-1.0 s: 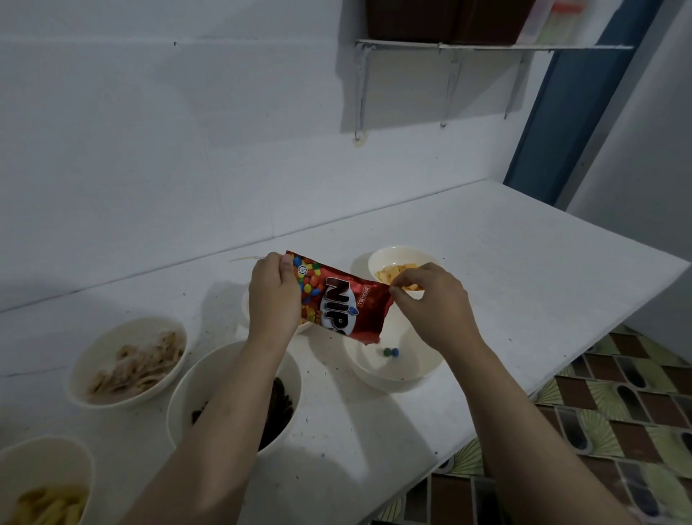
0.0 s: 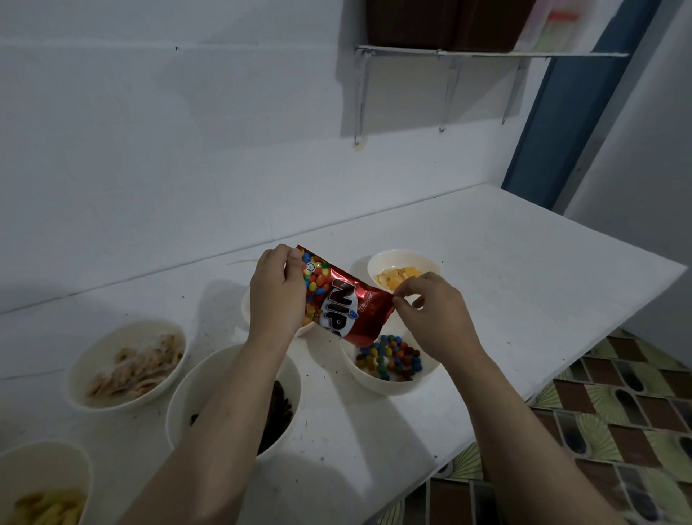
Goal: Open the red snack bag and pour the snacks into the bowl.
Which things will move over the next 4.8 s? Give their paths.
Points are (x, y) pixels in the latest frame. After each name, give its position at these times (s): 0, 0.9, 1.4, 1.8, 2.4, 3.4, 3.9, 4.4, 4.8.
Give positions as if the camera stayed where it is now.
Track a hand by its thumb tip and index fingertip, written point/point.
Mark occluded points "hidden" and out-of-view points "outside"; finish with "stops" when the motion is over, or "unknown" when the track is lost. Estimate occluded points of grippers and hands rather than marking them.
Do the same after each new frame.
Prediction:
red Nips snack bag: (342, 300) (346, 297) (347, 302) (354, 305) (386, 315) (396, 307) (398, 298) (382, 280) (370, 262)
left hand: (292, 248)/(298, 261) (303, 244)/(307, 255) (309, 244)/(312, 256) (333, 256)/(334, 266) (342, 278)/(358, 278) (360, 260)/(371, 266) (377, 262)/(370, 251) (351, 239)/(343, 233) (328, 235)/(317, 236)
right hand: (397, 294)/(394, 295) (403, 299)/(398, 299) (401, 304)/(392, 301) (368, 274)/(358, 274) (427, 299)/(417, 297) (423, 276)/(418, 273) (413, 285)/(417, 272) (393, 297)/(391, 295) (411, 287)/(410, 285)

